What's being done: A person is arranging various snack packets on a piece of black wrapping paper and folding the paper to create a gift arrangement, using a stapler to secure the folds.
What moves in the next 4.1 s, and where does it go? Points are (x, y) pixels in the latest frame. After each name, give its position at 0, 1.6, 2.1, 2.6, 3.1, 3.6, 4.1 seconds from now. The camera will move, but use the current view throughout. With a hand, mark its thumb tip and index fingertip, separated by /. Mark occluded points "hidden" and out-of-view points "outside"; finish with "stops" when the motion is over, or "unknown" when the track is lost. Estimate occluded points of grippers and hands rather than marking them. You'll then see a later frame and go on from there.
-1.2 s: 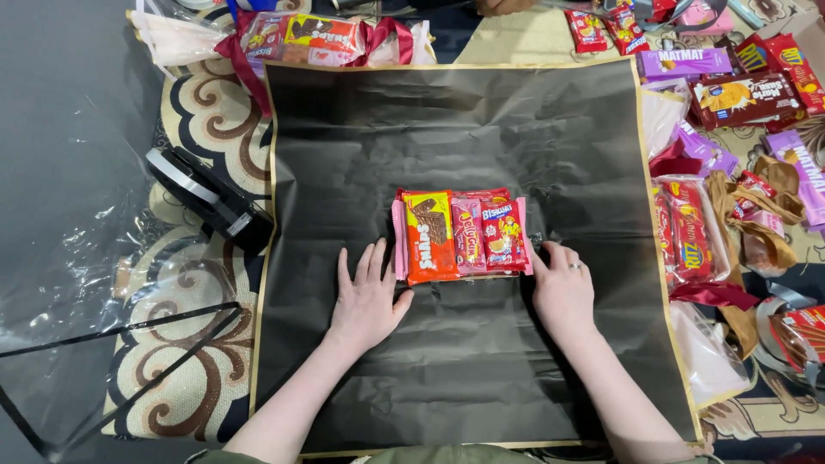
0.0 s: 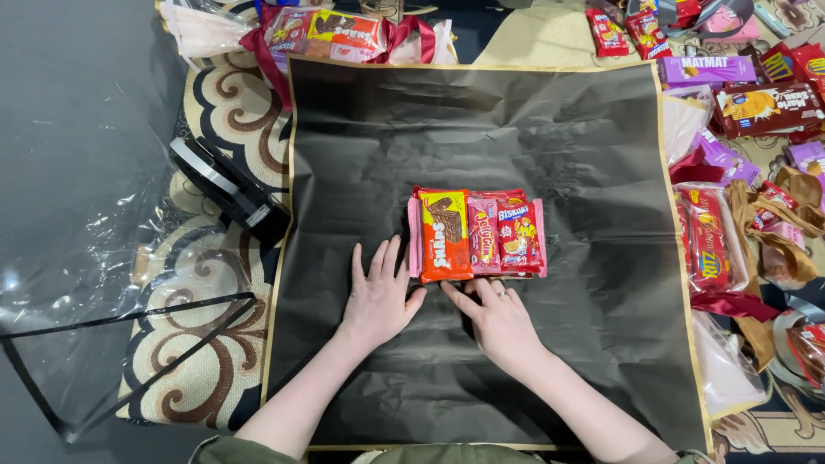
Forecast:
clear cellophane sheet with black border: (97, 251) (97, 251) (97, 251) (308, 237) (460, 226) (488, 254) (534, 220)
left hand: (422, 291)/(408, 257) (422, 289)/(410, 254) (155, 228)/(92, 214) unknown
right hand: (473, 309)/(447, 288) (657, 285)/(700, 268) (658, 285)/(682, 265) (676, 279)/(697, 255) (620, 289)/(648, 247) (534, 257)/(576, 191) (645, 248)/(665, 250)

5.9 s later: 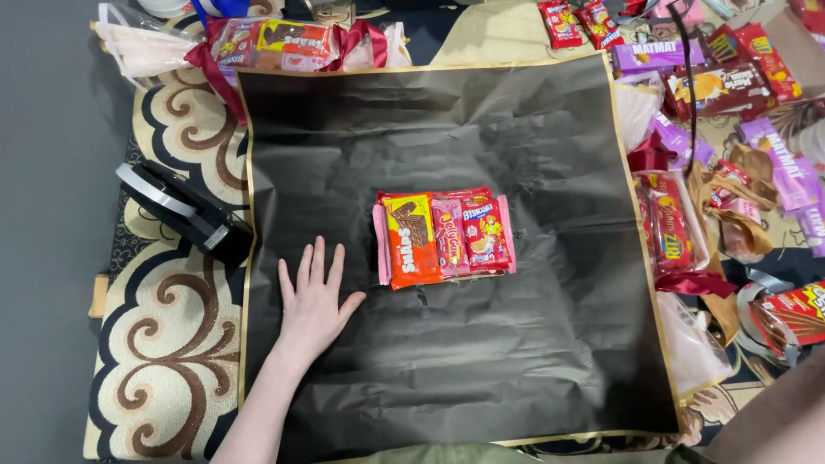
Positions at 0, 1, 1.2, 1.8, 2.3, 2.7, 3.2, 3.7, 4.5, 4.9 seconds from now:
black wrapping paper with gold border: (445, 247) (445, 247) (445, 247) (447, 241) (448, 229) (446, 212) (438, 211) (439, 209) (448, 203) (452, 207)
clear cellophane sheet with black border: hidden (737, 234) (672, 251) stops
left hand: (364, 294)/(340, 248) (350, 312)/(336, 267) (337, 436)/(354, 400) (273, 411)/(299, 387) (230, 333)/(229, 332) (250, 320)/(239, 334) (394, 343)/(378, 291) (393, 341)/(379, 291) (362, 330)/(347, 281) (401, 322)/(367, 277)

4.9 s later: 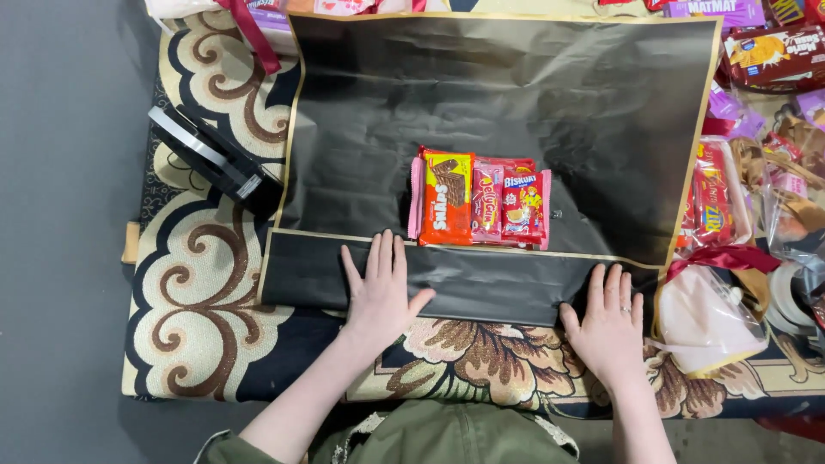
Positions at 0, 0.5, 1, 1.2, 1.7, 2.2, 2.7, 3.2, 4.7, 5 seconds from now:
black wrapping paper with gold border: (485, 170) (482, 173) (482, 172) (489, 171) (491, 183) stops
left hand: (429, 285)/(397, 238) (430, 294)/(404, 240) (401, 283)/(384, 238) (325, 275)/(303, 234) (226, 179)/(237, 188) (230, 181)/(232, 182) (247, 199)/(252, 208) (259, 208)/(266, 218) (304, 231)/(302, 228) (218, 186)/(225, 189)
right hand: (564, 306)/(602, 267) (462, 315)/(465, 262) (567, 290)/(591, 252) (571, 293)/(593, 253) (567, 294)/(593, 254) stops

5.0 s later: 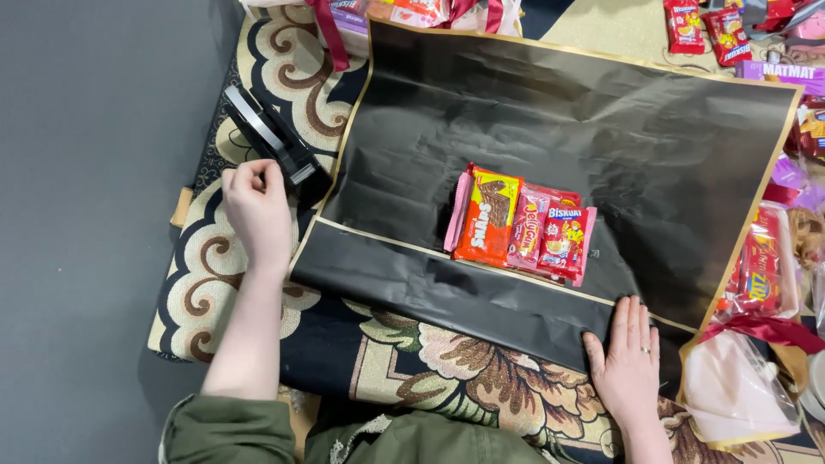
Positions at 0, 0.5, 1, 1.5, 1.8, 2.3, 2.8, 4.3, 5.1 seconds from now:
left hand: (276, 171)/(282, 174) (282, 166)/(283, 171) (305, 185)/(308, 194) (300, 188)/(303, 201) (299, 192)/(303, 202) (393, 240)/(393, 240) (568, 331)/(566, 334) (563, 356)/(583, 327) (564, 357)/(581, 328)
right hand: (587, 336)/(625, 299) (586, 336)/(624, 298) (586, 335)/(625, 298) (585, 334)/(624, 297) (586, 335)/(624, 297) (587, 336)/(624, 298) (596, 339)/(623, 303) (589, 291)/(587, 290) (586, 286)/(607, 279)

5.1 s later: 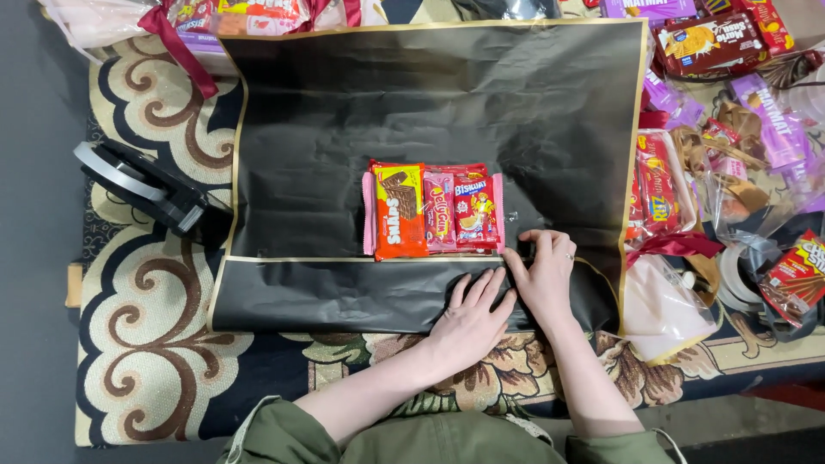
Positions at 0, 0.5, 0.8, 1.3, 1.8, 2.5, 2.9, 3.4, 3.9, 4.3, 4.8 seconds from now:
left hand: (505, 323)/(513, 292) (464, 302)/(475, 289) (170, 239)/(173, 230) (171, 218)/(175, 224) (206, 236)/(216, 243) (210, 236)/(213, 240) (215, 241)/(217, 244) (399, 275)/(394, 280) (431, 297)/(433, 288) (424, 310)/(418, 291) (422, 305)/(418, 282)
right hand: (511, 250)/(528, 238) (565, 261)/(561, 231) (582, 258)/(570, 245) (571, 261)/(559, 249) (565, 263)/(554, 250) (577, 256)/(565, 247) (556, 259)/(548, 250) (544, 265)/(535, 263) (467, 292)/(469, 297) (468, 284)/(449, 264) (468, 289)/(451, 267)

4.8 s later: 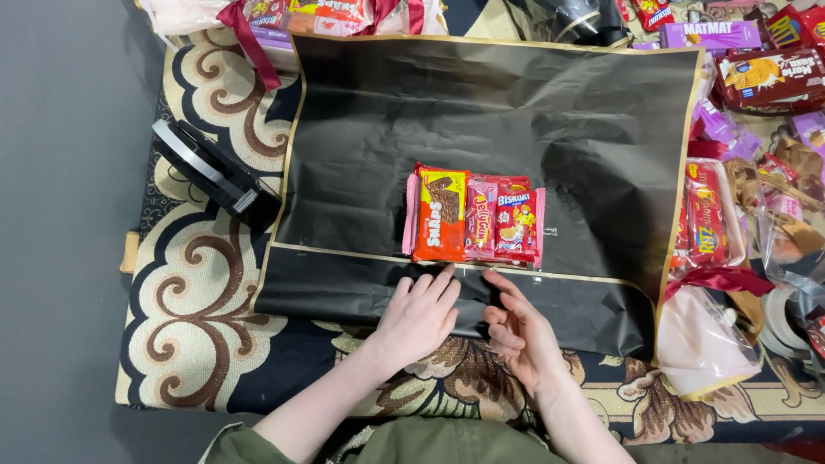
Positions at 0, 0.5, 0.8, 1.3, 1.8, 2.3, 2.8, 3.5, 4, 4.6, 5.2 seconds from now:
black wrapping paper with gold border: (481, 193) (479, 194) (480, 193) (476, 190) (482, 185) (472, 181) (472, 179) (469, 176) (467, 173) stops
left hand: (455, 306)/(453, 283) (452, 307)/(453, 281) (453, 308)/(455, 276) (378, 316)/(399, 301) (282, 278)/(291, 268) (258, 281)/(265, 282) (277, 262)/(266, 263) (388, 302)/(385, 280) (386, 276)/(383, 277) (419, 270)/(423, 263) (428, 264)/(421, 259)
right hand: (503, 296)/(487, 273) (497, 297)/(482, 270) (499, 300)/(483, 279) (551, 340)/(545, 314) (616, 347)/(609, 292) (634, 344)/(637, 297) (614, 306)/(627, 254) (536, 305)/(535, 293) (542, 298)/(550, 286) (558, 280)/(570, 242) (523, 269)/(532, 248)

